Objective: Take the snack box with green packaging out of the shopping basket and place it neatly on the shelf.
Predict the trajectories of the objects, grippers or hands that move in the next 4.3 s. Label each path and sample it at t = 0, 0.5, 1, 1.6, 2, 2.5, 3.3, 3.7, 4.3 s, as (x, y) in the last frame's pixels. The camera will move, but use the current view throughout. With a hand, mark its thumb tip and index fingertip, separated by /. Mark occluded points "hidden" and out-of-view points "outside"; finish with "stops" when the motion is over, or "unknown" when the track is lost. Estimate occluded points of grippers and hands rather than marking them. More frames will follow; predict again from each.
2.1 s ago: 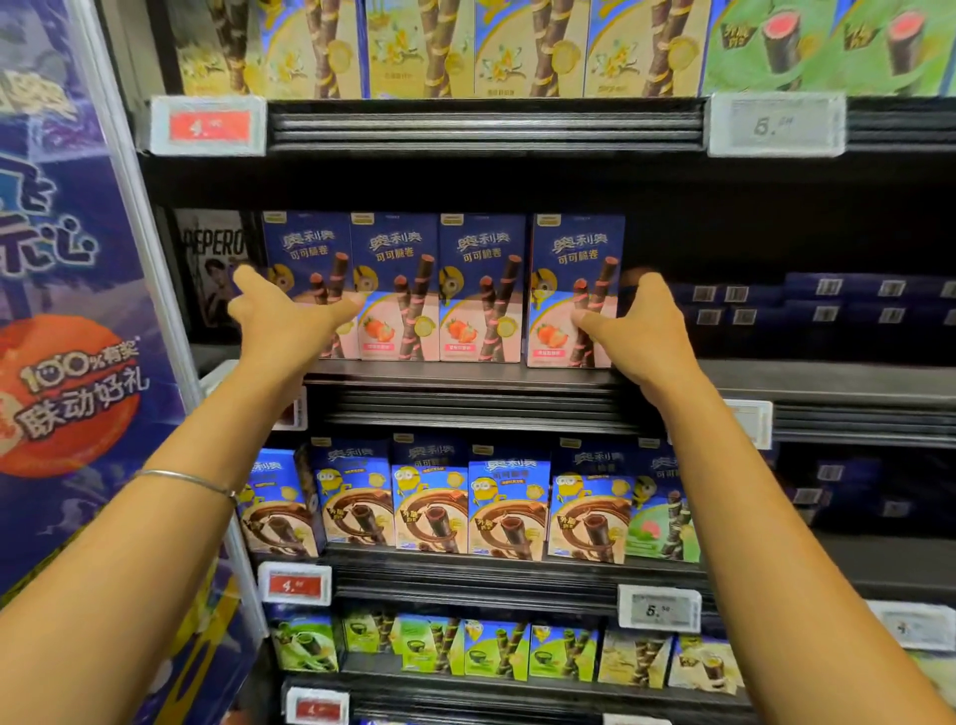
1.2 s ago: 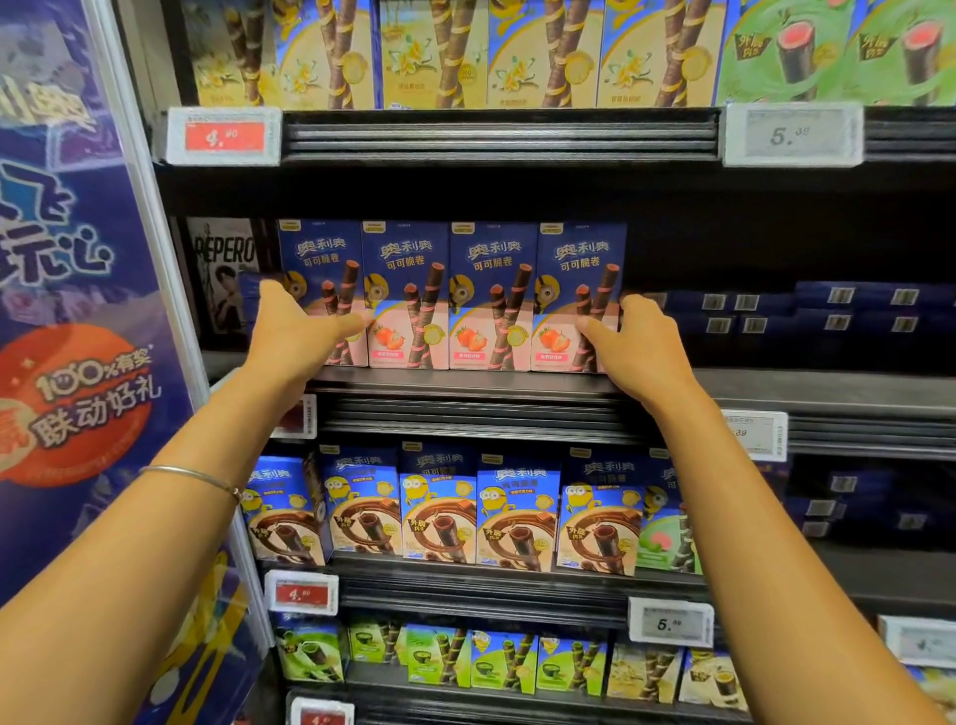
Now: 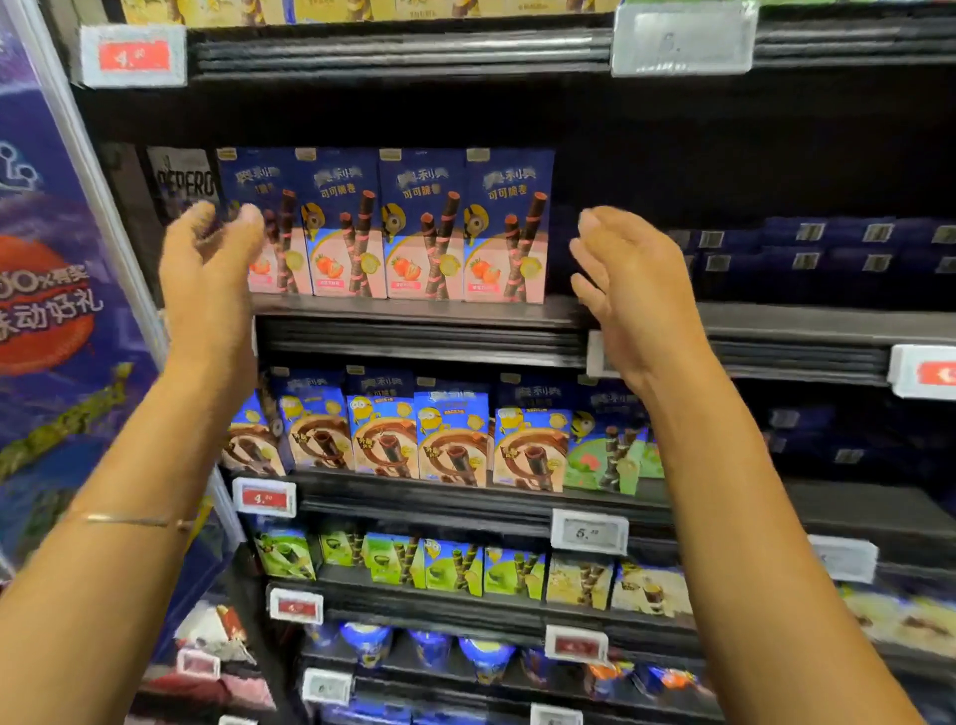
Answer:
left hand: (259, 217)/(232, 228) (506, 690)/(520, 656) outside outside outside outside outside outside outside
right hand: (577, 222)/(570, 254) outside outside outside outside outside outside outside outside

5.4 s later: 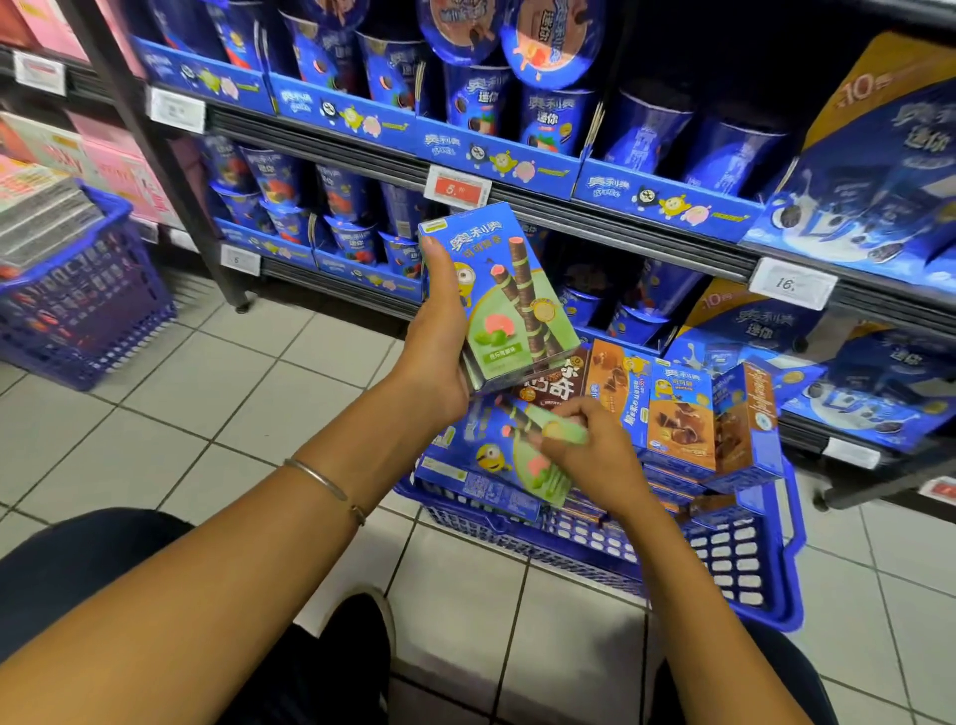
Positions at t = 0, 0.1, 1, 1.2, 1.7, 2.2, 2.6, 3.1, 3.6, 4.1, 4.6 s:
green and blue Oreo wafer roll box: (499, 296) (497, 294) (461, 287) (454, 255) hidden hidden hidden hidden hidden hidden hidden
green and blue Oreo wafer roll box: (499, 296) (497, 294) (472, 305) (468, 298) hidden hidden hidden hidden hidden hidden hidden
green and blue Oreo wafer roll box: (515, 445) (560, 413) (520, 305) (516, 299) (510, 303) (498, 300) (495, 306) (488, 283) (475, 338) hidden hidden
green and blue Oreo wafer roll box: hidden (503, 441) (503, 441) (503, 441) (503, 441) (487, 437) (481, 425) (624, 259) (529, 290) (516, 294) (466, 291)
left hand: (434, 238)/(507, 275) (429, 239)/(505, 277) (450, 233)/(503, 262) (477, 235)/(516, 258) (465, 238)/(509, 264) (478, 261)/(450, 263) (467, 260)/(490, 281) (435, 227)/(500, 250) (450, 233)/(484, 251) (453, 242)/(518, 264) (391, 240)/(461, 270)
right hand: (531, 434)/(553, 420) (574, 394)/(586, 386) (543, 317)/(521, 309) (554, 313)/(525, 306) (542, 326)/(530, 301) (513, 450)/(522, 428) (505, 437)/(518, 422) (686, 262)/(655, 276) (586, 283)/(563, 291) (556, 296)/(522, 297) (505, 277)/(501, 268)

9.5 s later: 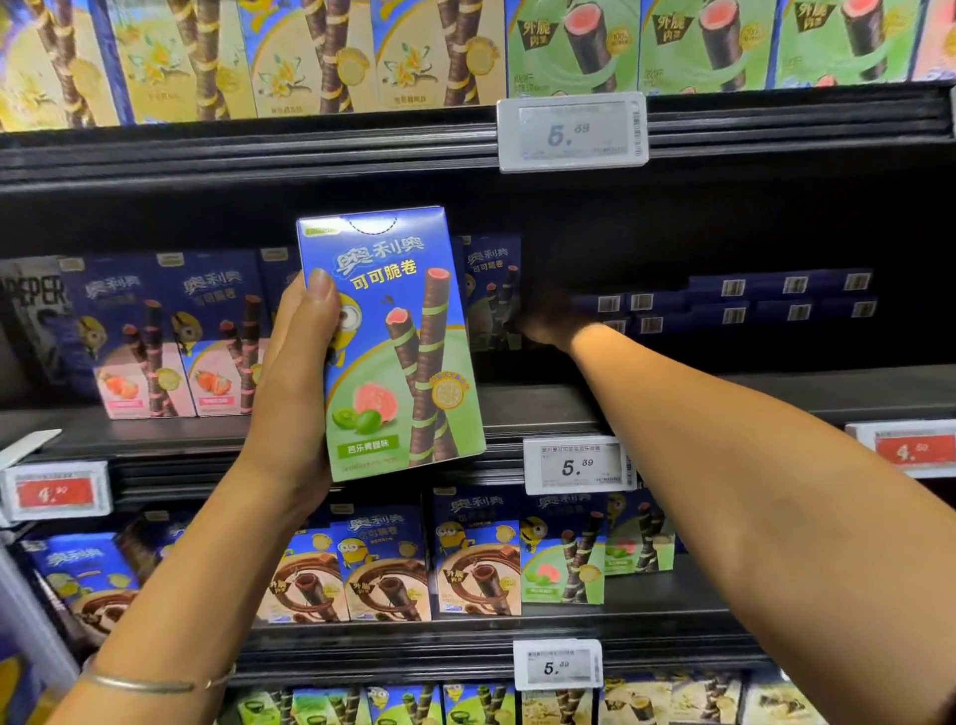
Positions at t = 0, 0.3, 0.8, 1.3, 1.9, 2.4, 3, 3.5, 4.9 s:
green and blue Oreo wafer roll box: hidden hidden hidden (377, 334) (392, 341) (387, 345) (386, 348) (387, 352) (411, 357)
green and blue Oreo wafer roll box: (391, 342) (391, 350) (414, 362) (601, 327) (568, 290) (550, 289) (546, 288) (543, 287) (554, 286)
left hand: (329, 286)/(362, 290) (333, 287)/(362, 297) (375, 276)/(391, 278) (340, 281)/(317, 260) (356, 289)/(327, 261) (352, 290)/(321, 260) (349, 294)/(316, 263) (346, 300)/(316, 267) (372, 305)/(343, 268)
right hand: (508, 317)/(512, 299) (511, 321)/(517, 305) (449, 327)/(463, 337) (607, 330)/(620, 313) (577, 298)/(589, 296) (561, 287)/(568, 289) (572, 304)/(577, 298) (573, 309)/(578, 294) (575, 324)/(581, 303)

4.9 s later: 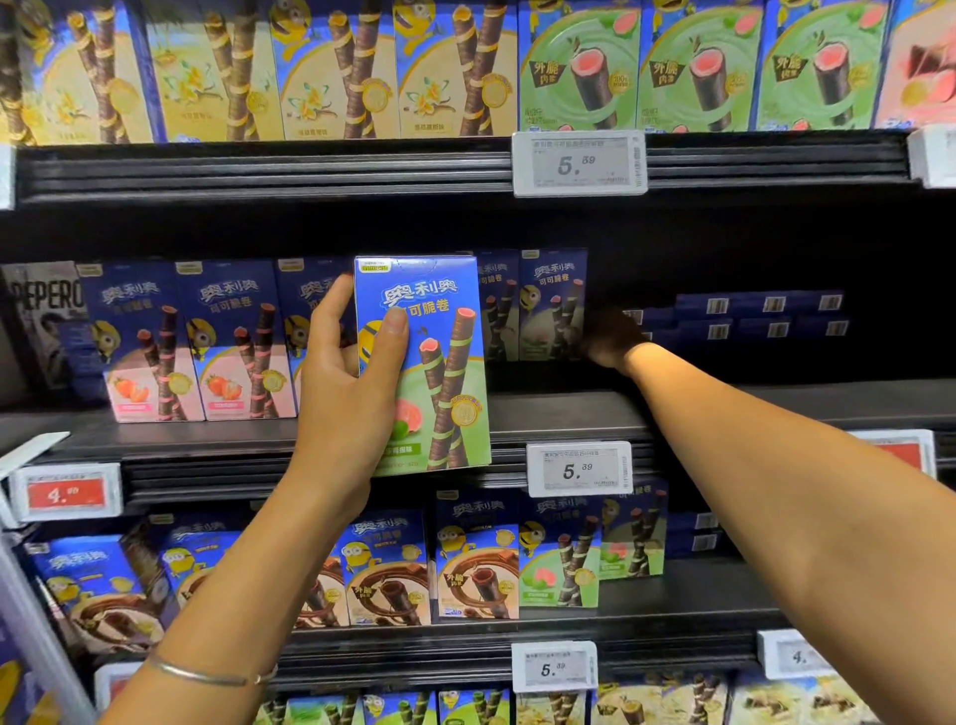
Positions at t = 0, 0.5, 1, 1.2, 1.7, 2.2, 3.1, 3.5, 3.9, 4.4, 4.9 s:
green and blue Oreo wafer roll box: hidden hidden hidden hidden hidden hidden (436, 335) (434, 343) (443, 346) (449, 346) (495, 352)
green and blue Oreo wafer roll box: (423, 365) (428, 363) (427, 363) (428, 362) (441, 356) (509, 357) (642, 305) (624, 303) (617, 303) (617, 302) (634, 324)
left hand: (388, 315)/(360, 280) (393, 314)/(365, 281) (393, 314)/(367, 279) (396, 313)/(370, 281) (406, 308)/(378, 275) (413, 284)/(412, 259) (406, 324)/(372, 257) (406, 333)/(377, 264) (416, 327)/(378, 261) (422, 331)/(386, 267) (470, 333)/(435, 275)
right hand: (571, 337)/(575, 317) (569, 343)/(577, 324) (567, 337)/(571, 317) (567, 334)/(572, 319) (571, 298)/(574, 303) (525, 350)/(526, 336) (647, 300)/(659, 301) (633, 296)/(638, 298) (627, 293)/(635, 293) (624, 295)/(634, 299) (590, 281)/(585, 285)

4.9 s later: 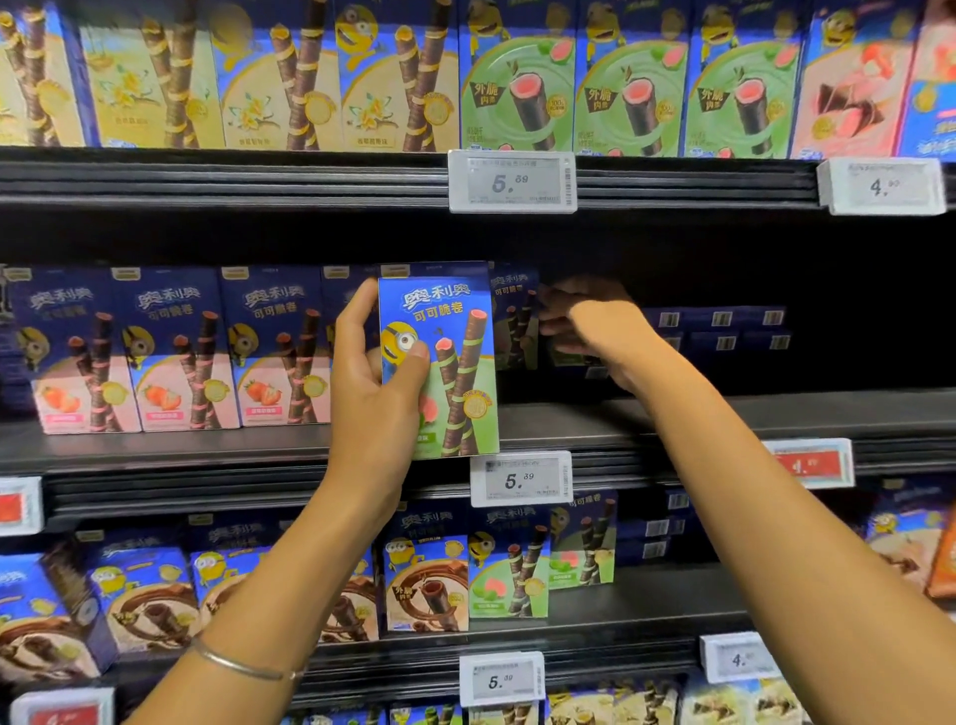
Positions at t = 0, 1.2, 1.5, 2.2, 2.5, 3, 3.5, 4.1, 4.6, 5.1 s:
green and blue Oreo wafer roll box: (439, 363) (478, 324) (466, 323) (459, 325) (452, 323) (462, 322) (471, 308) (436, 296) (444, 300) (444, 300)
green and blue Oreo wafer roll box: (575, 347) (575, 347) (575, 347) (575, 347) (575, 347) (575, 347) (575, 347) (581, 342) (583, 314) (582, 310)
left hand: (414, 344)/(379, 286) (451, 335)/(398, 250) (437, 343)/(403, 243) (432, 342)/(389, 242) (443, 330)/(410, 235) (440, 328)/(436, 288) (467, 328)/(454, 277) (500, 339)/(517, 272) (526, 324)/(534, 277) (526, 307)/(534, 245)
right hand: (538, 294)/(535, 298) (495, 316)/(508, 312) (484, 316)/(507, 296) (461, 313)/(481, 308) (460, 321)/(481, 329) (468, 333)/(485, 332) (472, 335)/(486, 333) (567, 343)/(585, 327) (564, 342)/(586, 323) (558, 332)/(598, 303)

